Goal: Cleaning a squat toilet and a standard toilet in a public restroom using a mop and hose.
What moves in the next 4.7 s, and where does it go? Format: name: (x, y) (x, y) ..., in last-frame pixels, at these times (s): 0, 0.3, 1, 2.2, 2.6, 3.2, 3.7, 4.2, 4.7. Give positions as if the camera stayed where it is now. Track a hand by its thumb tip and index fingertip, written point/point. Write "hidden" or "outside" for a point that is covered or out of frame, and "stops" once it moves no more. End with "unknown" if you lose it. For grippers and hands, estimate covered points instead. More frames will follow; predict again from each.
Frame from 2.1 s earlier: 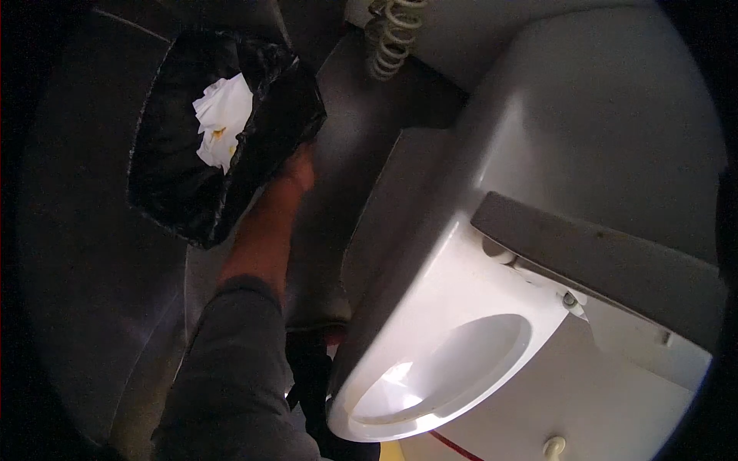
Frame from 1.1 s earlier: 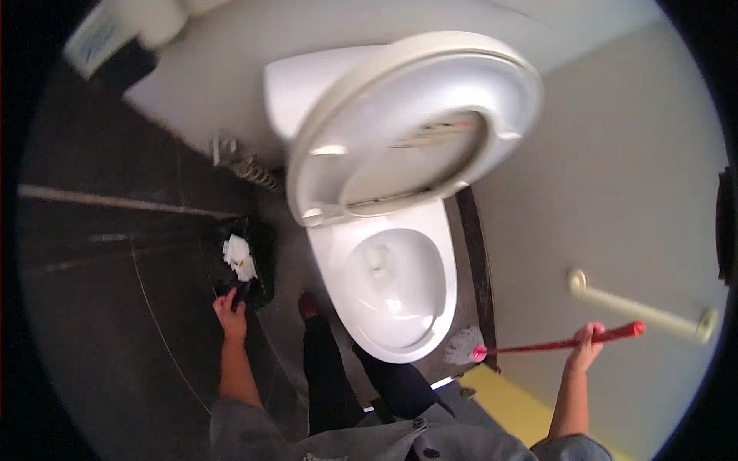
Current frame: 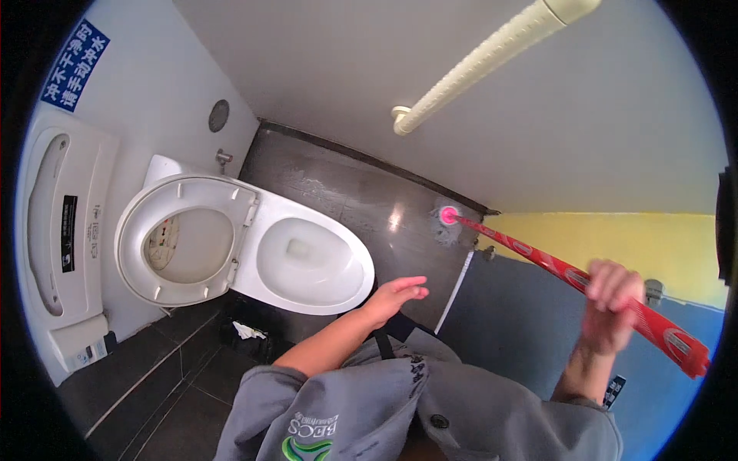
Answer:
red-handled mop: (542, 260) (532, 297) (507, 283) (445, 245) (504, 261) (390, 203) (391, 213) (469, 255) (386, 233)
left hand: (418, 290)/(424, 281) (467, 280)/(468, 293) (491, 270)/(490, 274) (455, 244)/(459, 250) (522, 269)/(521, 274) (374, 182)/(379, 187) (380, 193)/(383, 198) (488, 252)/(491, 255) (361, 212)/(367, 216)
right hand: (628, 313)/(616, 307) (659, 378)/(643, 379) (657, 359)/(657, 358) (613, 333)/(613, 330) (629, 387)/(630, 381) (513, 294)/(518, 294) (530, 301)/(534, 295) (654, 346)/(655, 333) (518, 309)/(521, 306)

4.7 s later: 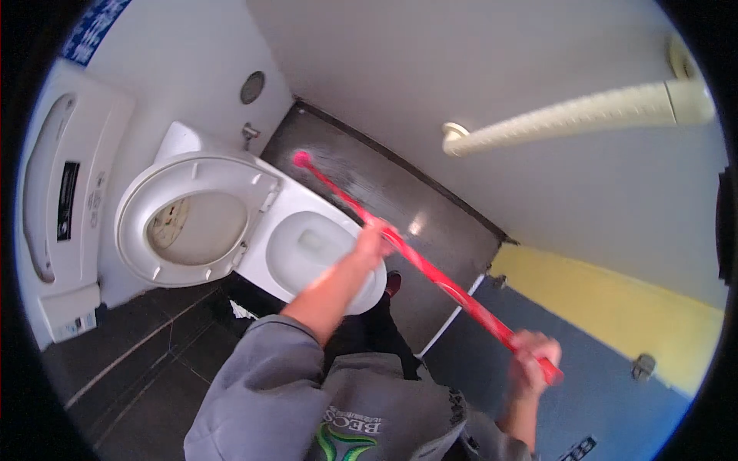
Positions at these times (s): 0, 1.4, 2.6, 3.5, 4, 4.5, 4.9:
red-handled mop: (409, 254) (508, 397) (551, 356) (481, 430) (446, 384) (414, 380) (387, 397)
blue stall door: (571, 398) (571, 398) (571, 398) (571, 398) (571, 398) (571, 398) (549, 455)
left hand: (384, 222)/(389, 227) (489, 374)/(487, 382) (532, 327)/(527, 339) (447, 398)/(437, 396) (446, 408)/(447, 401) (420, 397)/(421, 391) (393, 412)/(394, 407)
right hand: (529, 359)/(531, 356) outside (590, 455)/(602, 444) outside outside outside outside

